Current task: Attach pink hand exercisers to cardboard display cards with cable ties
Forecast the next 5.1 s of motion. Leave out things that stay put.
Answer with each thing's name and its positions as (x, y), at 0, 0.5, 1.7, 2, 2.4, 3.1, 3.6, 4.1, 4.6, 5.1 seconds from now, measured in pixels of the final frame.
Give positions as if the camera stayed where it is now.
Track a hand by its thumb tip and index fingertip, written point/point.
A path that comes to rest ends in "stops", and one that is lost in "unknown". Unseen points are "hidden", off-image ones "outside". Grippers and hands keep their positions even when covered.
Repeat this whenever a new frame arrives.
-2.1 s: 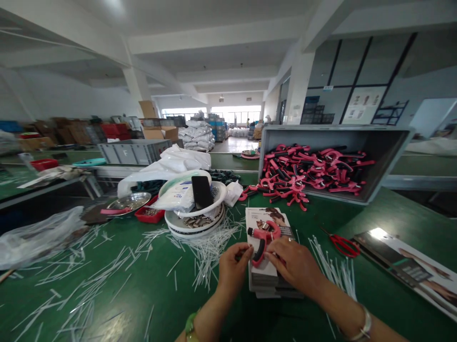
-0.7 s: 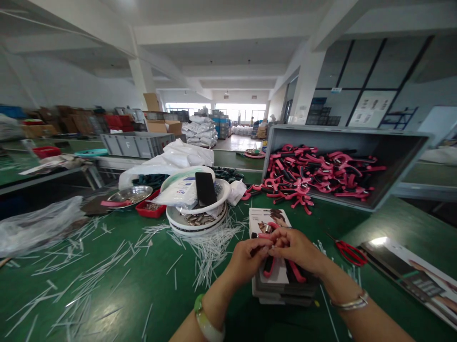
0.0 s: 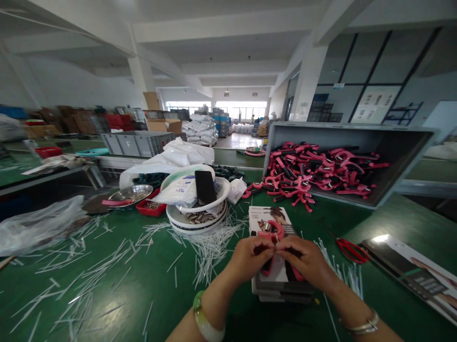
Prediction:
pink hand exerciser: (277, 247) (281, 238) (282, 238) (285, 236) (292, 231) (291, 232) (298, 240) stops
printed cardboard display card: (276, 244) (277, 238) (278, 237) (281, 237) (290, 236) (290, 236) (294, 241) stops
red-handled scissors: (349, 249) (349, 249) (349, 249) (349, 249) (349, 249) (349, 249) (344, 243) (332, 244) (313, 246) (306, 244)
white cable tie: hidden (273, 243) (283, 249) (283, 244) (278, 247) (276, 249) hidden hidden hidden hidden
white cable tie: (274, 244) hidden hidden hidden hidden hidden (289, 236) stops
left hand: (273, 250)/(277, 252) (272, 251)/(273, 242) (275, 253)/(278, 250) (278, 254)/(282, 249) (279, 250)/(278, 252) (276, 252)/(277, 250) (289, 244)/(288, 246) (285, 240)/(286, 248) (282, 236)/(283, 246) (287, 241)/(288, 249)
right hand: (277, 250)/(277, 254) (289, 241)/(286, 246) (294, 250)/(291, 255) (294, 249)/(290, 251) (284, 247)/(283, 254) (281, 257)/(282, 262) (355, 248)/(350, 248) unknown

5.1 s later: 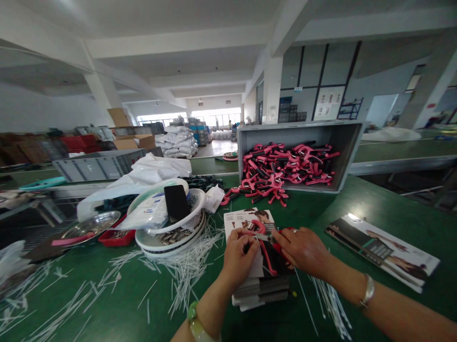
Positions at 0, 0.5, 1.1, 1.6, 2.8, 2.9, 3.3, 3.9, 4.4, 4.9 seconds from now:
pink hand exerciser: (258, 240) (255, 242) (256, 242) (257, 242) (123, 309) (111, 315) stops
printed cardboard display card: (256, 242) (255, 243) (256, 243) (257, 243) (133, 301) (122, 306) stops
red-handled scissors: (275, 240) (281, 244) (279, 250) (271, 242) (352, 261) stops
white cable tie: hidden hidden hidden hidden hidden hidden hidden hidden (329, 268) (288, 239)
left hand: (256, 243)/(258, 250) (235, 233)/(239, 233) (249, 254)/(245, 251) (249, 252)/(247, 249) unknown
right hand: (283, 244)/(273, 233) (284, 247)/(281, 242) (280, 274)/(277, 256) (274, 263)/(265, 250) (315, 273)/(316, 272) (317, 270)/(315, 270) (331, 276)/(330, 285) (316, 274)/(315, 273) (319, 261)/(320, 271) (286, 235)/(289, 245)

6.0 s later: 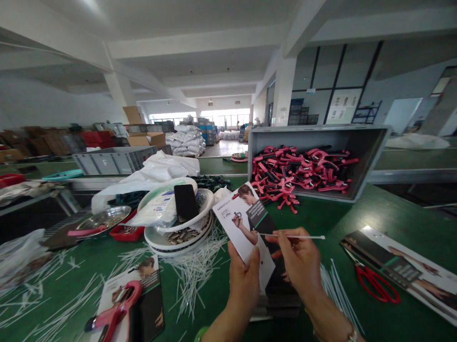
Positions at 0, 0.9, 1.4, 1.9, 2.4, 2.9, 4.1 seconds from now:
printed cardboard display card: (250, 233) (261, 248) (268, 256) (238, 248) (238, 249) (267, 251) (262, 249)
white cable tie: (293, 237) (284, 231) (268, 235) (248, 240) (246, 236) (265, 249) (256, 231)
left hand: (257, 247)/(236, 230) (254, 251)/(254, 242) (255, 257)/(257, 244) (237, 246)/(240, 251) (237, 247)/(240, 248) (251, 249)/(253, 246) (251, 248)/(253, 245)
right hand: (277, 230)/(279, 235) (290, 233)/(285, 232) unknown

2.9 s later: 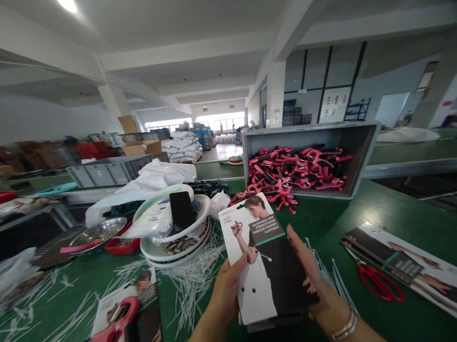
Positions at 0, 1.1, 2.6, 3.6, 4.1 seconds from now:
printed cardboard display card: (264, 256) (259, 254) (258, 256) (255, 253) (257, 251)
white cable tie: (262, 255) (252, 236) hidden hidden (252, 230)
white cable tie: hidden hidden (270, 270) (274, 242) (274, 250)
left hand: (248, 256)/(250, 252) (247, 254)/(251, 251) (258, 262)/(259, 262) (236, 257)/(229, 261) (238, 267)/(235, 265)

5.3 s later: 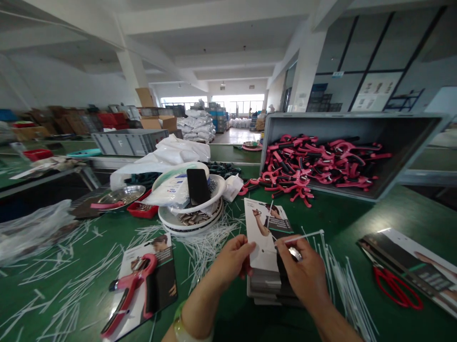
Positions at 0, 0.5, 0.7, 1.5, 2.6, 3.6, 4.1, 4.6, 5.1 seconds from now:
printed cardboard display card: (271, 236) (272, 237) (273, 240) (275, 233) (280, 226) (276, 235) (282, 238) (280, 238) (278, 238)
white cable tie: (298, 237) (304, 241) (301, 246) (261, 236) (290, 247) (267, 249) (282, 258) stops
left hand: (257, 242)/(251, 250) (277, 260)/(279, 264) (273, 264)/(272, 272) (253, 230)/(258, 241) (297, 241)/(289, 243) (256, 239)/(255, 244) (257, 245)/(258, 234) (255, 243)/(255, 247) (255, 245)/(255, 248)
right hand: (280, 242)/(280, 246) (282, 247)/(285, 256) (288, 246)/(291, 253) (286, 262)/(282, 243) (303, 249)/(294, 240) (293, 264)/(287, 251) (315, 216)/(317, 213) (298, 201)/(301, 197) (292, 197)/(294, 194)

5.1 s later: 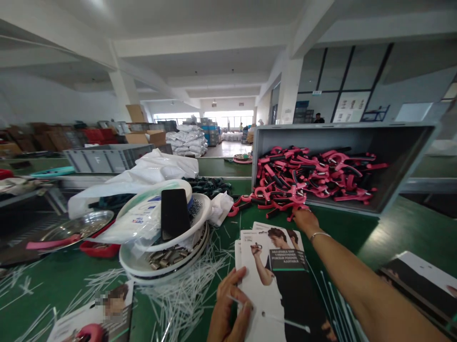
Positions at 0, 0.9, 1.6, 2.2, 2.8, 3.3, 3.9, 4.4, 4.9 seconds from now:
printed cardboard display card: (278, 287) (279, 295) (274, 297) (276, 295) (283, 307) stops
pink hand exerciser: (287, 208) (281, 224) (268, 266) (264, 290) (266, 281) (275, 286) (275, 289) (276, 292) (275, 298)
white cable tie: hidden hidden hidden hidden (261, 259) (276, 258) (272, 270) (266, 268) (268, 272)
left hand: (246, 303)/(248, 304) (250, 309)/(250, 306) (250, 310)/(249, 307) (241, 309)/(238, 267) (245, 260)/(246, 251) (274, 253)/(276, 253) (270, 267)/(281, 269) (279, 279)/(282, 274) (281, 274)/(289, 279)
right hand: (289, 216)/(291, 211) (304, 211)/(306, 223) (275, 287)/(274, 277) outside/(267, 330) (278, 288)/(272, 292) (277, 277)/(277, 284) (274, 275)/(277, 288) (271, 276)/(277, 284) (275, 275)/(264, 267)

